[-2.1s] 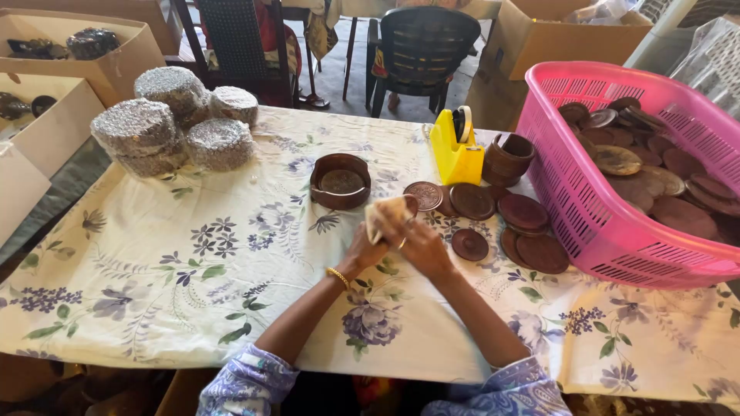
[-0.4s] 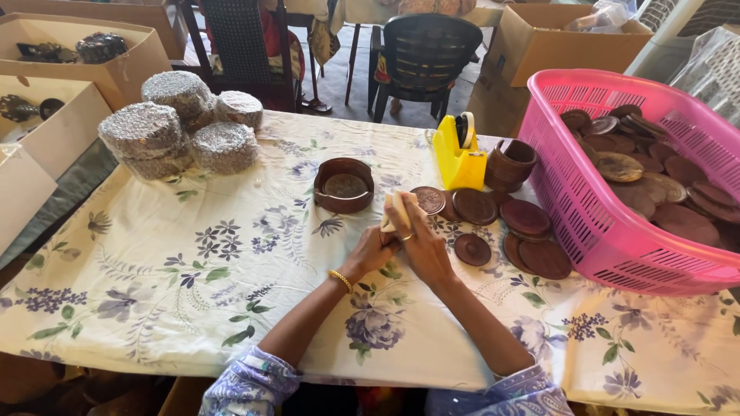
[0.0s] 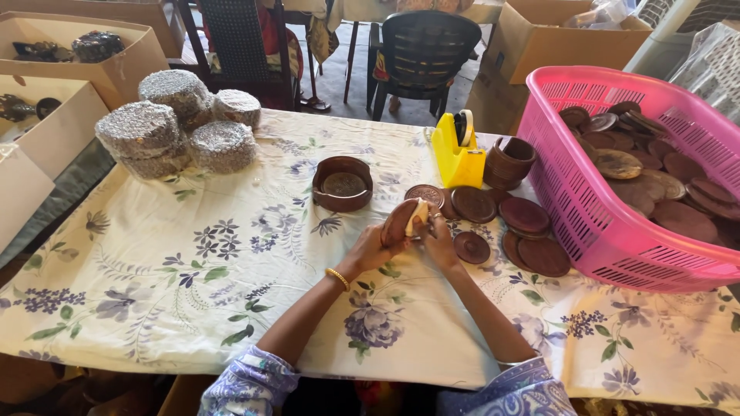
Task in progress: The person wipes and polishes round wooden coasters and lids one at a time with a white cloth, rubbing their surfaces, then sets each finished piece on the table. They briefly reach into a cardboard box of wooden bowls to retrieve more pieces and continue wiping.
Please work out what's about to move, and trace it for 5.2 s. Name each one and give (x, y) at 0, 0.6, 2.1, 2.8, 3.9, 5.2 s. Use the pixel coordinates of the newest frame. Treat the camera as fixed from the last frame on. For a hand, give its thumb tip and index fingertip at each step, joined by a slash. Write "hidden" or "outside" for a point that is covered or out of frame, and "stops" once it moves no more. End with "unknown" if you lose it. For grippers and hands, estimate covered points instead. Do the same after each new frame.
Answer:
folded off-white cloth: (417, 216) (417, 214) (389, 219) (403, 209) (380, 209) (408, 208)
round brown wooden coaster: (398, 222) (398, 220) (394, 211) (396, 231) (388, 203) (392, 217)
left hand: (408, 245)/(400, 244) (404, 237)/(401, 235) (368, 205)/(394, 206) (376, 208)/(394, 221) (361, 204)/(378, 204) (372, 208)/(389, 210)
right hand: (414, 217)/(417, 202) (418, 220)/(420, 193) (415, 230)/(389, 211) (411, 217)/(404, 205) (377, 242)/(375, 218) (415, 217)/(405, 207)

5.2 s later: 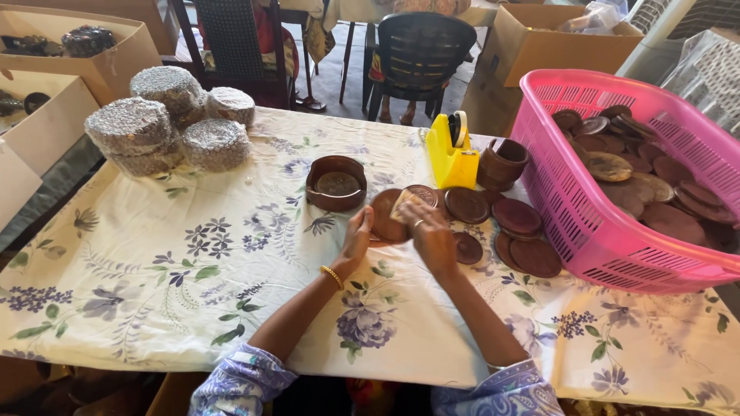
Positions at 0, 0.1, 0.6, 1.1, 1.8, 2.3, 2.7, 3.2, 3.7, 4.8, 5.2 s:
folded off-white cloth: (406, 207) (388, 215) (416, 203) (416, 201) (429, 205) (391, 216) (423, 210) (397, 217) (428, 211) (385, 223) (425, 208)
round brown wooden coaster: (390, 216) (385, 205) (400, 221) (404, 224) (407, 220) (395, 228) (401, 219) (396, 231) (403, 221) stops
left hand: (369, 207)/(386, 209) (360, 203)/(376, 208) (396, 223)/(397, 213) (398, 242)/(401, 212) (398, 244)/(402, 214) (397, 241)/(396, 215) (400, 246)/(396, 209) (396, 248)/(391, 239) (398, 247)/(401, 222) (392, 246)/(392, 245) (402, 244)/(402, 235)
right hand: (413, 216)/(402, 207) (393, 229)/(383, 219) (416, 215)/(418, 196) (421, 213)/(418, 193) (430, 207)/(438, 191) (403, 222)/(391, 205) (423, 212)/(430, 198) (416, 224)/(390, 206) (425, 210)/(426, 194) (391, 234)/(374, 215) (419, 212)/(421, 192)

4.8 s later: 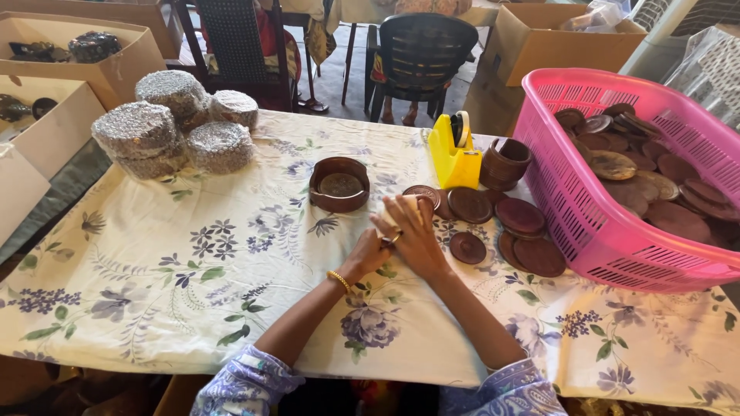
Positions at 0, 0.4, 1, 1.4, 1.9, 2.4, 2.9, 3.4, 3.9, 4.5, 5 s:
folded off-white cloth: (384, 223) (424, 208) (392, 213) (402, 215) (415, 215) (384, 234) (407, 222) (411, 224) (386, 232) (408, 220) (392, 226)
round brown wooden coaster: (405, 217) (405, 221) (394, 232) (392, 227) (399, 225) (405, 223) (384, 217) (403, 247) (395, 218) (397, 228) (398, 219)
left hand: (392, 246)/(393, 246) (402, 244)/(402, 235) (399, 244)/(398, 247) (404, 244)/(397, 246) (410, 245)/(396, 251) (398, 244)/(400, 242) (390, 219)/(392, 212) (412, 255)/(393, 259) (367, 209)/(397, 211) (380, 212)/(397, 215) (376, 214)/(397, 220)
right hand: (390, 234)/(373, 215) (418, 211)/(419, 192) (396, 225)/(379, 209) (404, 223)/(405, 193) (417, 210)/(411, 194) (393, 237)/(378, 222) (407, 220)/(415, 202) (411, 221)/(410, 198) (395, 235)/(385, 219) (409, 218)/(405, 205) (395, 228)/(389, 220)

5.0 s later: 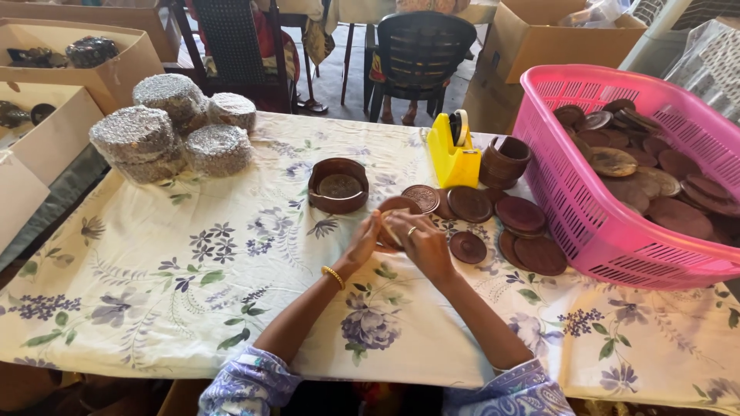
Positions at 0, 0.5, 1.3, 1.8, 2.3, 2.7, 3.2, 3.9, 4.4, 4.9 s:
folded off-white cloth: (392, 224) (392, 225) (411, 219) (384, 227) (412, 204) (427, 208) (396, 221) (398, 211) (406, 208) (392, 221)
round brown wooden coaster: (398, 217) (394, 213) (395, 217) (390, 206) (402, 230) (408, 222) (398, 234) (389, 218) (395, 215) (382, 189)
left hand: (376, 212)/(398, 218) (367, 204)/(389, 205) (394, 218)/(395, 204) (365, 202)/(380, 197) (403, 228)/(403, 215) (412, 240)/(400, 212) (386, 215)/(402, 203) (358, 203)/(401, 202) (371, 207)/(403, 204) (372, 198)/(383, 186)
right hand: (395, 226)/(388, 218) (395, 232)/(387, 224) (412, 221)/(412, 213) (386, 235)/(384, 224) (415, 215)/(414, 208) (431, 205)/(428, 191) (402, 223)/(395, 205) (392, 227)/(401, 190) (399, 227)/(410, 188) (395, 232)/(396, 209)

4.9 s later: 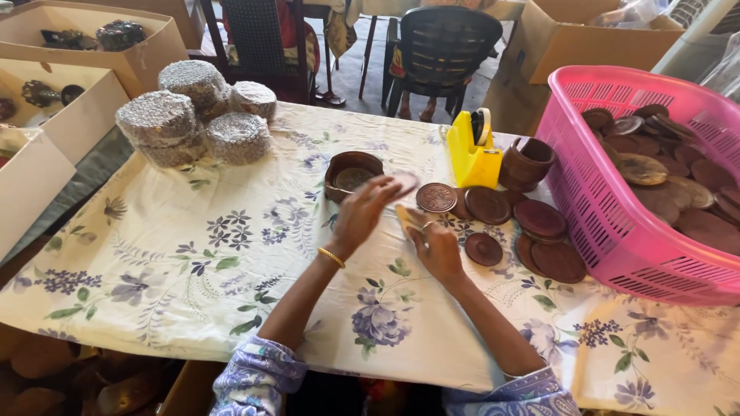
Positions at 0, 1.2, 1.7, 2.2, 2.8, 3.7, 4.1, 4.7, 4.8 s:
folded off-white cloth: (406, 220) (472, 191) (543, 194) (515, 179) (448, 188) (436, 199) (425, 201) (414, 215) (416, 206)
round brown wooden coaster: (397, 186) (357, 178) stops
round reddish-brown wooden coaster: (540, 218) (540, 218) (561, 225) (505, 198) (416, 213) (414, 214) (410, 219) (401, 227) (403, 224)
left hand: (386, 196)/(398, 184) (374, 204)/(365, 183) (378, 205)/(368, 184) (389, 203)/(386, 184) (407, 216)/(405, 205) (407, 230)/(415, 208) (405, 230)/(416, 210) (404, 230)/(404, 226) (403, 230)/(406, 222)
right hand: (408, 230)/(410, 207) (472, 207)/(468, 198) (533, 199)/(544, 189) (525, 200)/(522, 176) (442, 210)/(455, 184) (442, 212)/(442, 184) (440, 213)/(434, 190) (416, 225)/(405, 206) (421, 223)/(415, 200)

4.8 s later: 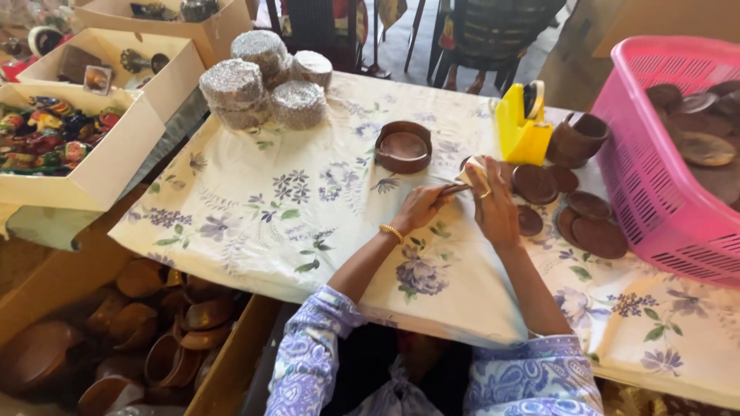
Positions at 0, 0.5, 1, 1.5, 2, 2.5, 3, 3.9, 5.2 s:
folded off-white cloth: (468, 172) (468, 171) (461, 178) (457, 184) (484, 178) (449, 174) (476, 174) (464, 169) (466, 170)
round reddish-brown wooden coaster: (454, 190) (448, 185) (448, 190) (444, 196) (464, 185) (443, 191) (457, 175) (445, 182) (448, 181)
left hand: (452, 197)/(454, 190) (450, 192)/(447, 190) (448, 197)/(450, 193) (442, 199)/(441, 198) (454, 194)/(452, 185) (456, 194)/(448, 194) (458, 189)/(451, 186) (449, 193)/(440, 198) (450, 190)/(447, 189)
right hand: (472, 190)/(468, 165) (473, 186)/(465, 170) (466, 193)/(447, 173) (469, 194)/(453, 177) (483, 187)/(487, 166) (460, 185)/(441, 169) (476, 180)/(474, 171) (467, 182)/(477, 156) (464, 186)/(476, 161)

